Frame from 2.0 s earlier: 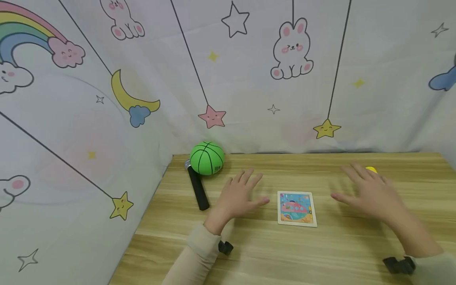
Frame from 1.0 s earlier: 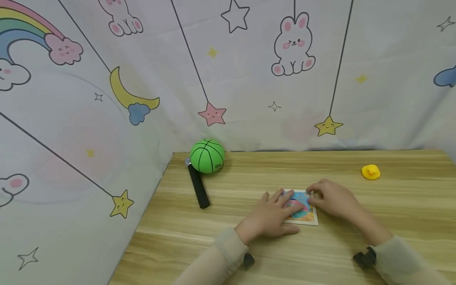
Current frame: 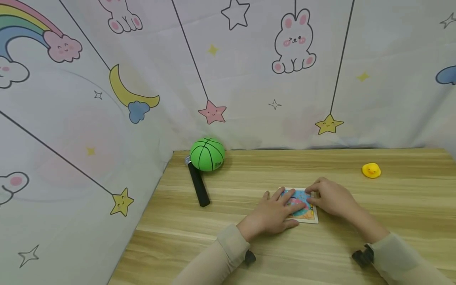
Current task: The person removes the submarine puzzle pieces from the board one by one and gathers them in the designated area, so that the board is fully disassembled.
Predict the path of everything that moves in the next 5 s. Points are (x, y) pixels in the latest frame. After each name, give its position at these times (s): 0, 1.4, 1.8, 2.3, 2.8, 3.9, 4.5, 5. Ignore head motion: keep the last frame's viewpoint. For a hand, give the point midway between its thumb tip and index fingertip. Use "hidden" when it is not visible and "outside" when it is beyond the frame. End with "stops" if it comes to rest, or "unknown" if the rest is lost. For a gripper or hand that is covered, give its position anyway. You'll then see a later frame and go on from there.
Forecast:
light blue corner puzzle piece: (304, 194) (306, 194) (329, 192) (354, 195) stops
right hand: (300, 196) (304, 189) (324, 186) (348, 190) (349, 189) (296, 193) stops

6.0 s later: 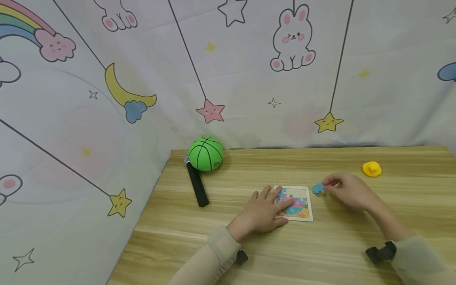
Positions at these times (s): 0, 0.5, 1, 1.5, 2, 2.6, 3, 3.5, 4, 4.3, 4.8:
blue edge puzzle piece: (318, 188) (338, 191) (337, 194) hidden hidden (338, 194) (338, 194) (338, 194) (338, 194) (338, 194) hidden
blue and pink corner puzzle piece: (282, 193) (282, 193) (282, 193) (282, 193) (282, 193) (282, 193) (282, 193) (282, 193) (281, 192) (283, 191) (304, 189)
right hand: (317, 186) (337, 189) (338, 189) (319, 188) (301, 190) (285, 193) (282, 193) (281, 194) (281, 195) (283, 193) (302, 190)

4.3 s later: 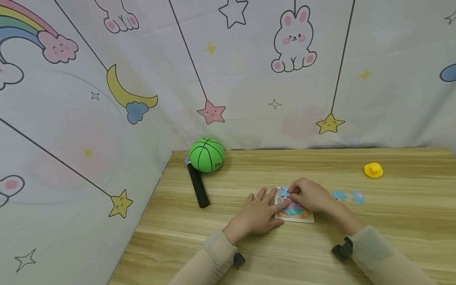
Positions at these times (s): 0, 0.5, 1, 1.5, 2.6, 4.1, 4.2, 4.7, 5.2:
blue and pink corner puzzle piece: (284, 192) (305, 190) (322, 192) (320, 194) stops
pink and blue submarine tail puzzle piece: (302, 204) (302, 204) (302, 204) (302, 204) (302, 204) (303, 204) (303, 204) (307, 201) (326, 202)
right hand: (284, 194) (303, 192) (321, 194) (319, 196) (304, 200) (301, 199) (301, 199) (306, 196) (325, 198)

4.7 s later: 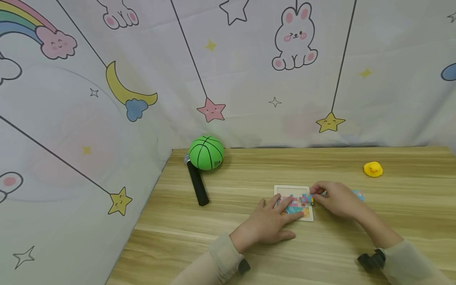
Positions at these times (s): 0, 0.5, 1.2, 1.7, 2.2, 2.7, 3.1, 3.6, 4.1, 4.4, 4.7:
pink and blue submarine tail puzzle piece: (306, 199) (326, 201) (356, 207) (362, 211) stops
right hand: (306, 195) (324, 196) (353, 202) (359, 206) (357, 203) (347, 200) (327, 197) (304, 198) (289, 199) stops

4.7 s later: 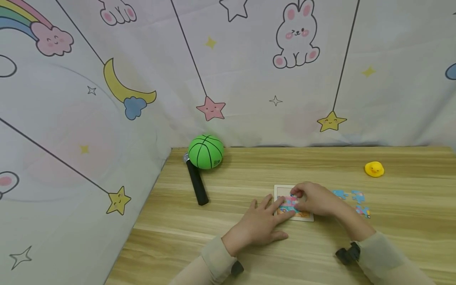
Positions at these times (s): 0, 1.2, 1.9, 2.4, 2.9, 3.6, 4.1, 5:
pink submarine center puzzle piece: (291, 201) (292, 200) (311, 202) (336, 207) (342, 208) stops
right hand: (287, 201) (289, 194) (306, 194) (329, 198) (336, 200) (336, 201) (326, 200) (293, 197)

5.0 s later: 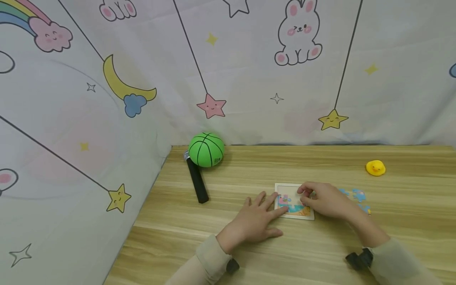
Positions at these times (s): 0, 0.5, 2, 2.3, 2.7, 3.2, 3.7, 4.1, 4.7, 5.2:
pink and blue submarine nose puzzle piece: (284, 199) (284, 199) (282, 199) (283, 199) (297, 199) (319, 202) (324, 205) (324, 205) hidden hidden
right hand: (294, 195) (281, 197) (282, 195) (282, 195) (297, 194) (316, 198) (320, 201) (318, 200) (301, 202) (297, 208)

